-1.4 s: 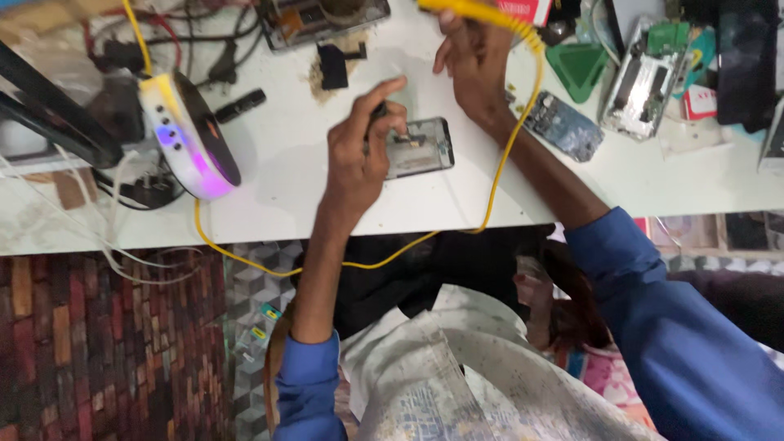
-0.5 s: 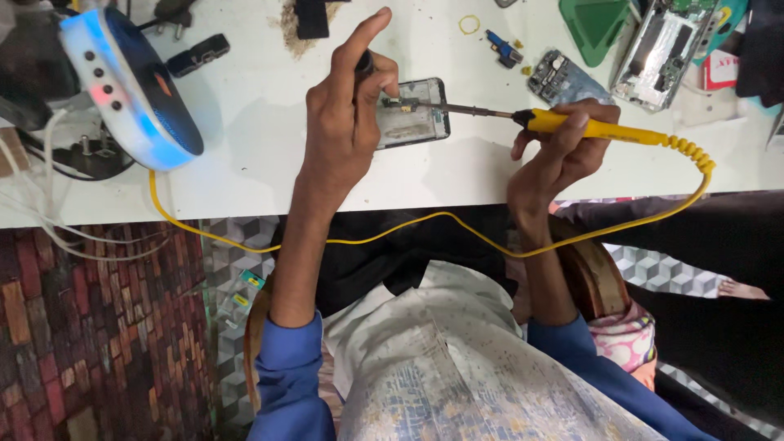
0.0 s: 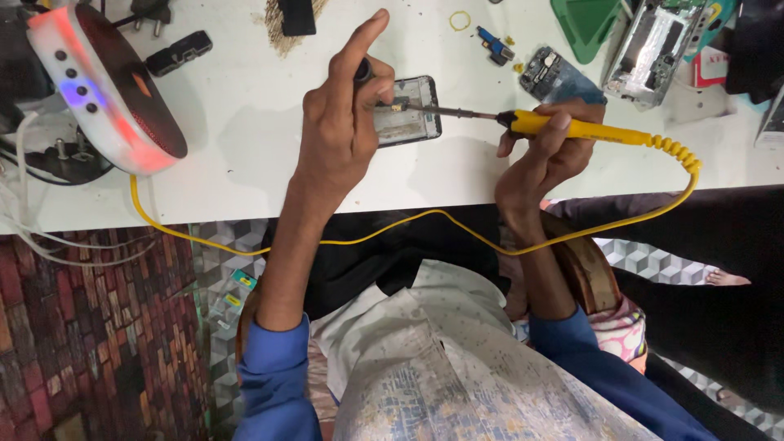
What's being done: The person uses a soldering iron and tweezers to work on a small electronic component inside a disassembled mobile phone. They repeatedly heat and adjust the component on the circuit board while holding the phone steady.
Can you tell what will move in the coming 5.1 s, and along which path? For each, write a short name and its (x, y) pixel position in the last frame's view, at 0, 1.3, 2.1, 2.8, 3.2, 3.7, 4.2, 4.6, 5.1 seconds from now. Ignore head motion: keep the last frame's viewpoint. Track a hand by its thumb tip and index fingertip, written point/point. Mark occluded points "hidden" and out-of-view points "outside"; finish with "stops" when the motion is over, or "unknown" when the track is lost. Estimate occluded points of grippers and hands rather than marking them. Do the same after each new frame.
yellow soldering iron: (537, 124) (533, 132) (538, 88) (514, 115) (510, 103) (517, 99) (525, 65) (510, 63) (505, 66)
black and green precision screwdriver: (364, 72) (365, 80) (374, 55) (388, 68) (378, 49) (380, 57) (377, 51) (377, 52) (372, 55)
left hand: (377, 75)/(377, 28) (375, 80)/(378, 36) (386, 50)/outside (400, 64)/(416, 15) (391, 50)/outside (389, 52)/outside (389, 52)/outside (383, 52)/outside (367, 68)/outside
right hand: (567, 118)/(550, 115) (563, 121)/(547, 119) (536, 65)/(535, 74) (493, 101)/(509, 106) (487, 88)/(499, 99) (499, 83)/(505, 91) (513, 49)/(519, 68) (486, 73)/(489, 38) (483, 78)/(486, 39)

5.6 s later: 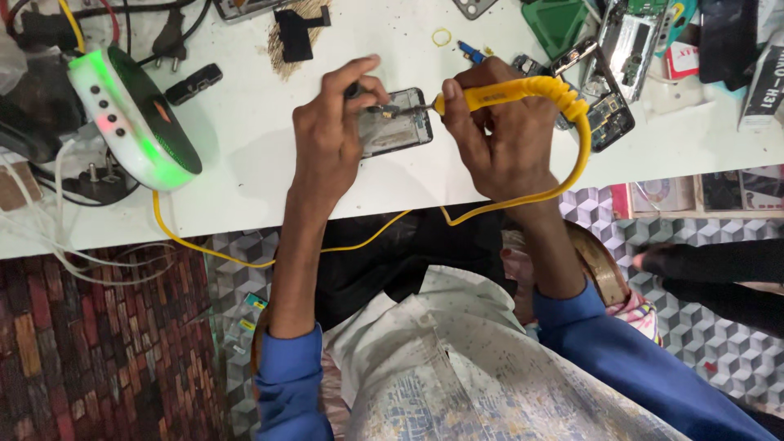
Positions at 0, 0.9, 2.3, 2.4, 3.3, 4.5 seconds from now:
yellow soldering iron: (466, 99) (540, 124) (527, 120) (522, 124) (512, 124) (511, 139)
black and green precision screwdriver: (354, 92) (344, 92) (336, 95) stops
left hand: (356, 91)/(371, 57) (354, 93)/(362, 67) (345, 101)/(351, 67) (348, 103)/(351, 66) (349, 99)/(355, 67) (339, 107)/(334, 65)
right hand: (450, 101)/(442, 79) (568, 118)/(547, 118) (555, 105)/(529, 119) (552, 107)/(526, 121) (539, 106)/(516, 121) (538, 123)/(520, 131)

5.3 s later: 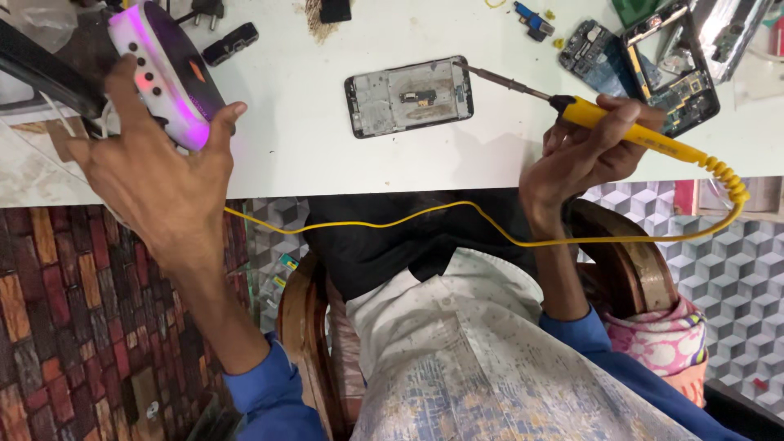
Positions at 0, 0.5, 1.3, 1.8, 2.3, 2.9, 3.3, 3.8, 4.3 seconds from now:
yellow soldering iron: (590, 116) (603, 118) (602, 116) (572, 123) (572, 117) (569, 120) (570, 121) (569, 123) (556, 108)
black and green precision screwdriver: hidden hidden (379, 48) (387, 36) (404, 36) (400, 46) (403, 50) (408, 50) (406, 43)
left hand: (241, 95)/(128, 55) (212, 133)/(146, 87) (380, 41)/(339, 31) (401, 33)/(367, 48) (419, 40)/(396, 49) (413, 48)/(419, 29) (418, 48)/(424, 29) (423, 48)/(430, 24) (417, 45)/(415, 24)
right hand: (636, 114)/(606, 108) (650, 116)/(614, 117) (648, 106)/(610, 108) (613, 111)/(590, 114) (615, 108)/(587, 113) (610, 112)/(584, 114) (610, 111)/(584, 113) (611, 114)/(583, 117) (574, 83)/(555, 101)

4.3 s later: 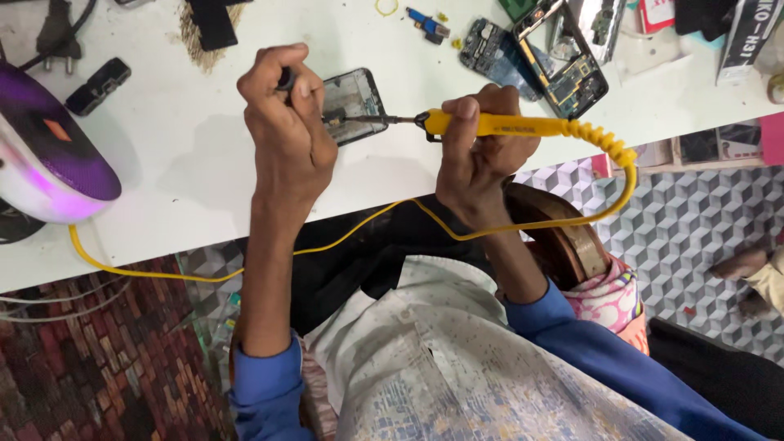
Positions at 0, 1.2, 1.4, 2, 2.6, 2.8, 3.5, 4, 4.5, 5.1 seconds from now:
yellow soldering iron: (456, 123) (428, 113) (427, 116) (421, 122) (402, 112) (399, 110) (407, 111) (468, 116) (489, 113) (492, 112)
black and green precision screwdriver: (289, 82) (238, 97) (230, 100) (261, 96) (260, 98) (259, 96) (269, 105) (244, 107) (255, 94) (234, 100)
left hand: (302, 82)/(293, 61) (257, 98)/(244, 69) (254, 99)/(234, 70) (282, 95)/(260, 79) (281, 97)/(264, 76) (283, 91)/(262, 66) (288, 94)/(277, 80) (267, 91)/(232, 111) (267, 86)/(233, 94) (250, 93)/(216, 107)
right hand: (466, 97)/(455, 115) (421, 101)/(415, 77) (424, 104)/(421, 83) (411, 94)/(410, 107) (391, 105)/(393, 105) (381, 100)/(385, 101) (384, 109)/(396, 107) (492, 106)/(479, 99) (509, 109)/(491, 101) (522, 102)/(501, 105)

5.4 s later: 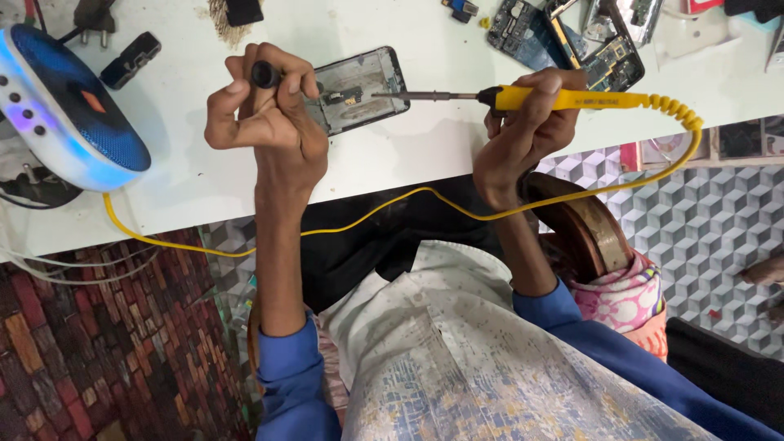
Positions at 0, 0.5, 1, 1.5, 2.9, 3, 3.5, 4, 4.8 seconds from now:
yellow soldering iron: (521, 98) (488, 111) (486, 111) (482, 107) (472, 113) (474, 114) (470, 116) (482, 114) (477, 114)
black and green precision screwdriver: (273, 78) (273, 93) (281, 88) (283, 93) (278, 89) (274, 86) (274, 93) (277, 89) (271, 86)
left hand: (287, 70)/(259, 84) (286, 83)/(254, 94) (300, 80)/(274, 96) (301, 81)/(282, 95) (297, 81)/(279, 96) (294, 80)/(277, 94) (296, 82)/(277, 99) (295, 82)/(275, 96) (291, 81)/(270, 95)
right hand: (555, 86)/(530, 89) (513, 99)/(499, 98) (510, 100)/(495, 98) (502, 94)/(486, 93) (492, 104)/(480, 99) (491, 108)/(479, 102) (489, 106)/(478, 102) (502, 107)/(489, 104) (499, 104)/(490, 102)

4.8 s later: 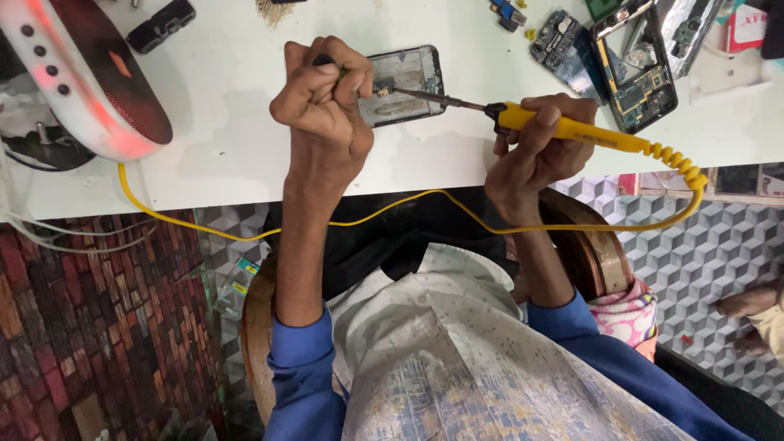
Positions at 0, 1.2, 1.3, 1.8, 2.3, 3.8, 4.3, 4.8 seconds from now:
yellow soldering iron: (524, 119) (513, 93) (507, 87) (500, 71) (492, 87) (544, 100) (534, 114) (565, 114)
black and green precision screwdriver: (330, 66) (333, 78) (331, 78) (342, 75) (343, 69) (327, 54) (326, 64) (358, 74)
small phone component with flex connector: (383, 87) (383, 87) (383, 87) (383, 87) (383, 87) (391, 79) (405, 92) (411, 86)
left hand: (345, 64)/(333, 75) (348, 69)/(339, 67) (349, 68)/(340, 63) (355, 67)/(350, 67) (357, 70)/(348, 65) (334, 73)/(329, 65) (341, 65)/(317, 73) (365, 72)/(340, 76)
right hand: (553, 111)/(536, 109) (521, 71)/(509, 86) (508, 65)/(502, 80) (486, 53)/(482, 29) (462, 80)/(471, 76) (558, 72)/(534, 87) (552, 93)/(532, 103) (597, 100)/(568, 107)

